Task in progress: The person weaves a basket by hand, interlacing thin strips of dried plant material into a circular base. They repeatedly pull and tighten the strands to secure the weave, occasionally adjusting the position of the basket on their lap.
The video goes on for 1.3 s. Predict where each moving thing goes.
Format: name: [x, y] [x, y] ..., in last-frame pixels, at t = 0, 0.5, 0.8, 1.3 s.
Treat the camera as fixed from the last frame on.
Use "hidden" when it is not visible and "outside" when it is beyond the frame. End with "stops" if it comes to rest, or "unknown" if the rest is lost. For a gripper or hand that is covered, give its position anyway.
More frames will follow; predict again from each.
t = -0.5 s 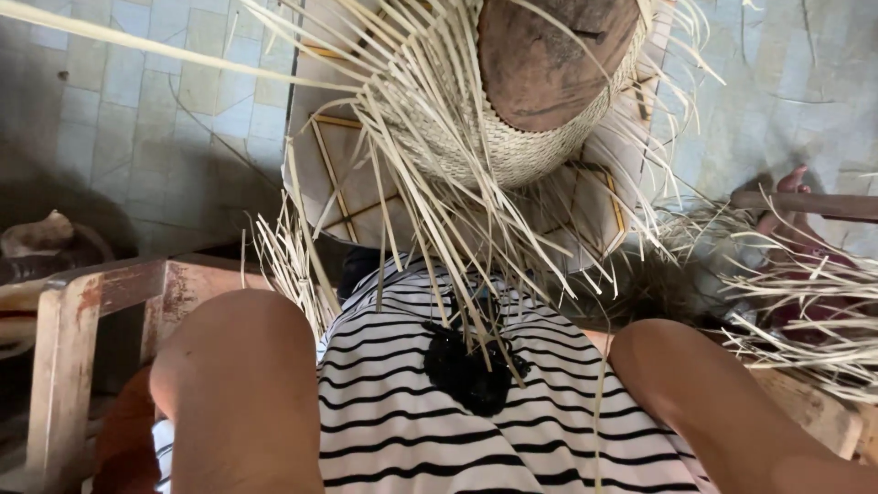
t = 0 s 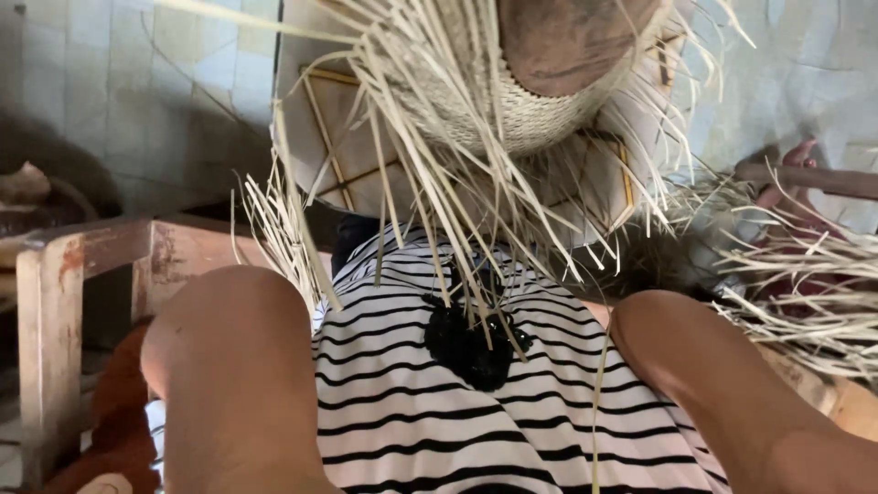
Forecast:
partly woven straw basket on a wooden mold: [542, 58] [542, 58] [530, 15] [542, 6]

